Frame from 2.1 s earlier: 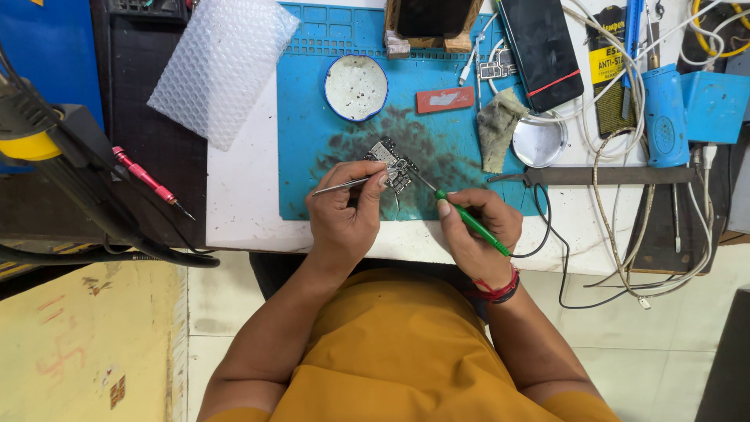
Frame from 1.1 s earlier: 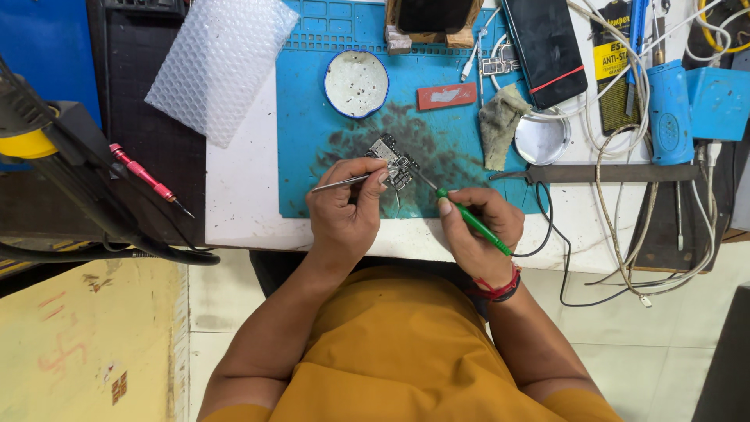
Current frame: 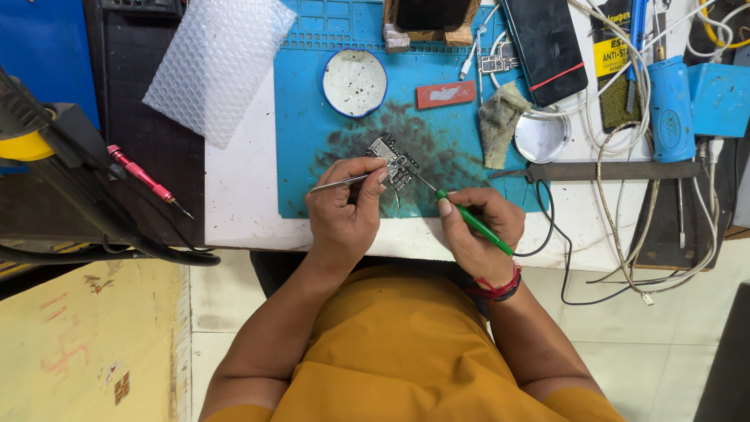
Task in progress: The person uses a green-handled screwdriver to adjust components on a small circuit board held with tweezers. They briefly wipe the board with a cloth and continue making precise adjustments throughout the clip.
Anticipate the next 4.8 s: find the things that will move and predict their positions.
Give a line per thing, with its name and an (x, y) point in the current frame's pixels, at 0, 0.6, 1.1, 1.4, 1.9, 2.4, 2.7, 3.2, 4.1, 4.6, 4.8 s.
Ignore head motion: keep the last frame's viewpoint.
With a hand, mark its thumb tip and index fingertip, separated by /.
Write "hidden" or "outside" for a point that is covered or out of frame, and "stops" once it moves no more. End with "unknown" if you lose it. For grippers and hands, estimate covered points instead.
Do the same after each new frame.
metal tweezers: (348, 181) (349, 179) (349, 179) (349, 179) (356, 183) (354, 182) (344, 195) (329, 214) (343, 181) stops
left hand: (382, 170)/(380, 162) (382, 169)/(380, 161) (383, 169)/(380, 161) (383, 169)/(380, 161) (387, 172)/(387, 162) (387, 172)/(386, 163) (380, 183)/(373, 170) (359, 202)/(352, 187) (378, 170)/(375, 167) stops
right hand: (447, 202)/(454, 197) (452, 198)/(459, 193) (453, 198)/(460, 192) (455, 198)/(463, 194) (458, 198)/(464, 194) (458, 198)/(464, 195) (462, 195)/(468, 191) (456, 197)/(463, 192) (441, 203)/(450, 196) stops

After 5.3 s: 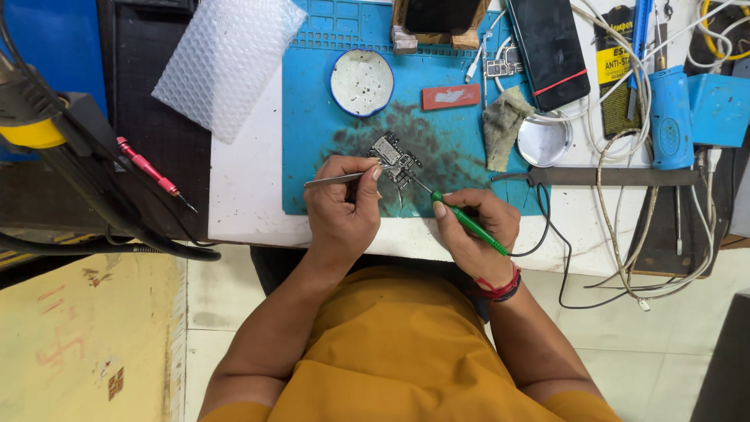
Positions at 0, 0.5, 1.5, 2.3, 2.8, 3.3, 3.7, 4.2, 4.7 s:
right hand: (441, 205)/(450, 199) (447, 203)/(447, 186) (453, 199)/(461, 187) (445, 196)/(455, 191) stops

